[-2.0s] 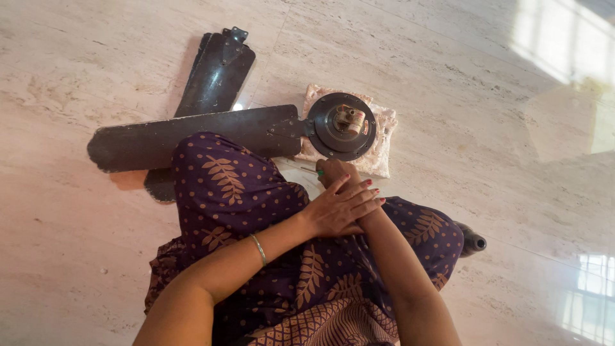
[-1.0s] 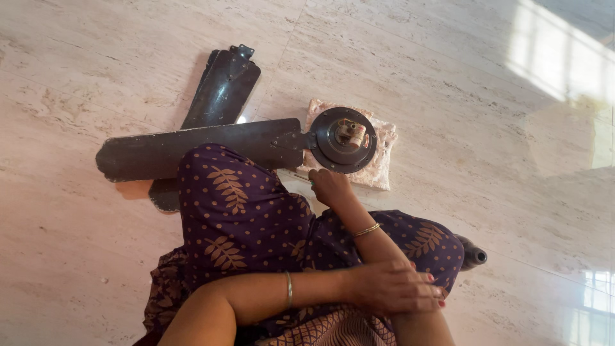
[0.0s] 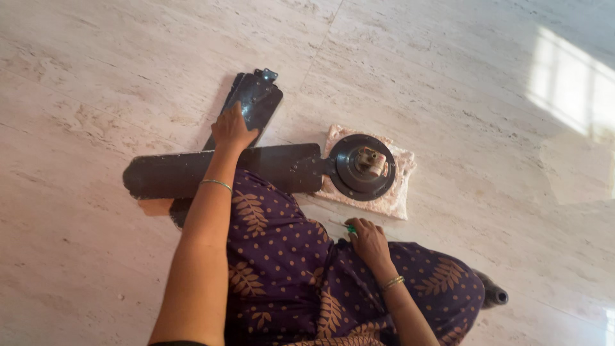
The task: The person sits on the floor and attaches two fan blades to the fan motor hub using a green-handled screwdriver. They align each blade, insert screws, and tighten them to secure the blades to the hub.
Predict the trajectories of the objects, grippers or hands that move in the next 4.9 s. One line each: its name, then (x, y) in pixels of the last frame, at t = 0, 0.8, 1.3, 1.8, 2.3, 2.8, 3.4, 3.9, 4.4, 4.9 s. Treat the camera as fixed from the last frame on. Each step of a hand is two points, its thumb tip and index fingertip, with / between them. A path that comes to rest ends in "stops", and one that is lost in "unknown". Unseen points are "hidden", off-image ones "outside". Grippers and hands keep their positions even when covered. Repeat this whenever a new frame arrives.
dark brown fan blade: (231, 139) (234, 142) (222, 138) (278, 93) (273, 120) (433, 249) (492, 269) (515, 266) (478, 233) (465, 226)
round fan motor hub with one blade: (361, 167) (361, 167) (361, 167) (361, 167) (361, 167) (361, 167) (365, 162) (361, 158) (364, 141) (363, 140)
white foam block: (396, 188) (396, 188) (396, 188) (396, 188) (396, 188) (396, 188) (408, 180) (403, 173) (405, 142) (404, 142)
left hand: (258, 134)/(238, 104) (263, 150)/(230, 112) (260, 140)/(241, 93) (302, 112)/(297, 81) (331, 151)/(265, 119) (404, 233)/(387, 225) (377, 207)/(403, 193) (376, 194)/(394, 178) (375, 179)/(389, 155) (410, 199)/(423, 182)
right hand: (350, 234)/(348, 225) (345, 230)/(345, 226) (345, 232)/(346, 229) (345, 231)/(346, 226) (370, 214)/(392, 205) (422, 274)/(469, 260) (459, 299)/(525, 273) (477, 291)/(534, 260) (466, 262)/(485, 225) (455, 256)/(465, 216)

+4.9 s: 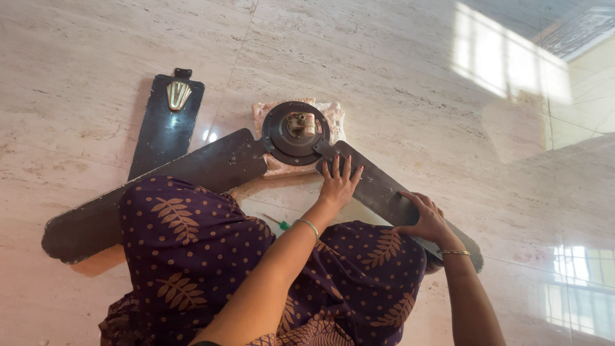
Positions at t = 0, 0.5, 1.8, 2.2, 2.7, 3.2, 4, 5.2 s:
green-handled screwdriver: (281, 224) (281, 224) (281, 224) (281, 224) (281, 224) (281, 224) (281, 224) (285, 197)
dark brown fan blade: (399, 204) (417, 211) (409, 204) (406, 200) (401, 204) (404, 203) (405, 202) (397, 200)
left hand: (351, 184)/(361, 165) (353, 189)/(363, 168) (342, 189)/(348, 164) (293, 189)/(294, 158) (275, 193)/(274, 162) (274, 194)/(274, 163) (274, 195)/(275, 166) (276, 221)/(276, 193)
right hand: (395, 235)/(401, 194) (459, 236)/(491, 233) (398, 241)/(426, 228) (361, 214)/(383, 172) (364, 217)/(385, 173) (366, 217)/(385, 173) (363, 210)/(388, 172) (344, 198)/(348, 183)

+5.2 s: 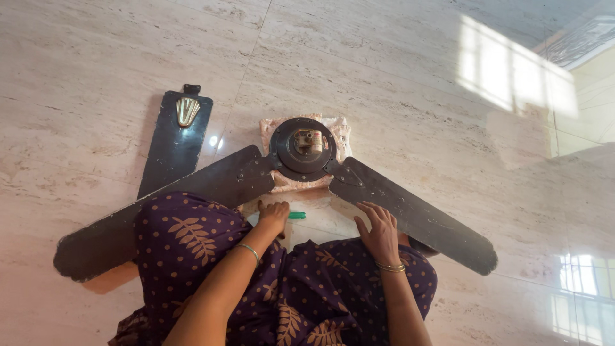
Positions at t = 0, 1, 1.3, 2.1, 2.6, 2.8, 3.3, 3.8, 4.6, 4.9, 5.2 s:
left hand: (283, 238)/(282, 209) (278, 236)/(281, 219) stops
right hand: (356, 218)/(359, 203) (344, 151)/(342, 149) (344, 149)/(345, 147) (329, 164)/(327, 160) stops

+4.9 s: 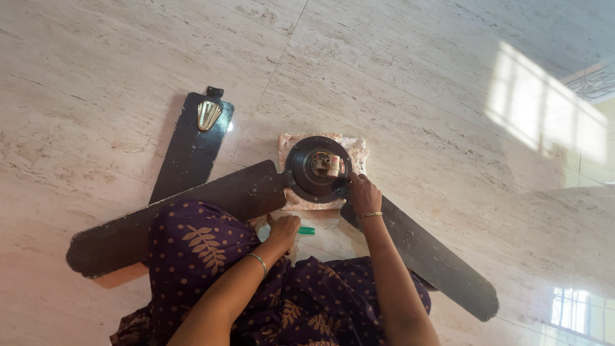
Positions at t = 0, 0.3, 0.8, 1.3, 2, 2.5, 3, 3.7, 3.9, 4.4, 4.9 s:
right hand: (348, 183)/(351, 181) (351, 184)/(350, 181) (352, 186)/(352, 180) (350, 185)/(352, 181) (362, 178)/(366, 180) (368, 168)/(369, 168) (346, 193)/(347, 189) (342, 195)/(345, 193) (343, 196)/(344, 193) (341, 196)/(344, 194) (346, 193)/(346, 193)

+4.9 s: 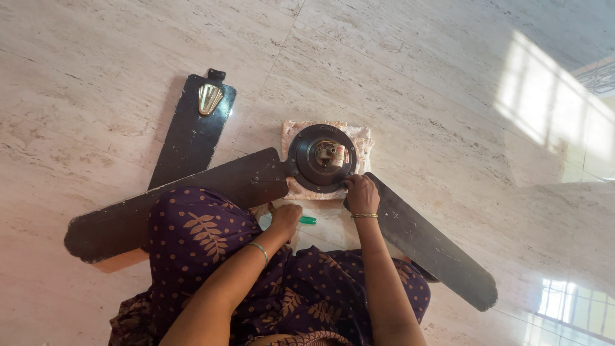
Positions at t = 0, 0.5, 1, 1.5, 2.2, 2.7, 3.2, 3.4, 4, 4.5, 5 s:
green-handled screwdriver: (305, 220) (306, 220) (305, 220) (305, 218) (305, 219) (306, 218) (317, 215) (324, 220) (375, 185) (372, 174) (367, 175)
left hand: (289, 231)/(295, 215) (289, 232)/(294, 214) (288, 234)/(293, 215) (288, 229)/(294, 215) (289, 230)/(296, 214) (290, 228)/(294, 214) (312, 224)/(308, 212) (318, 226)/(320, 218) (307, 215)/(303, 199) stops
right hand: (348, 181)/(348, 181) (344, 180)/(348, 181) (341, 182)/(345, 182) (350, 179)/(352, 175) (343, 181)/(347, 178) (343, 180)/(349, 180) (325, 231)/(331, 213) (331, 239)/(340, 222) (375, 188)/(380, 182) (369, 172)/(375, 167) (364, 176)/(368, 170)

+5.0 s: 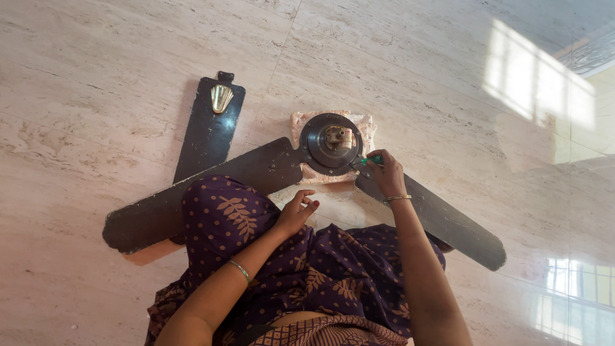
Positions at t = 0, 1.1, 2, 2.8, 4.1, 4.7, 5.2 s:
right hand: (368, 162)/(371, 156) (356, 159)/(367, 153) (364, 157)/(368, 153) (358, 155)/(361, 151) (354, 155)/(366, 154) (358, 153)/(365, 152) (359, 158)/(362, 150)

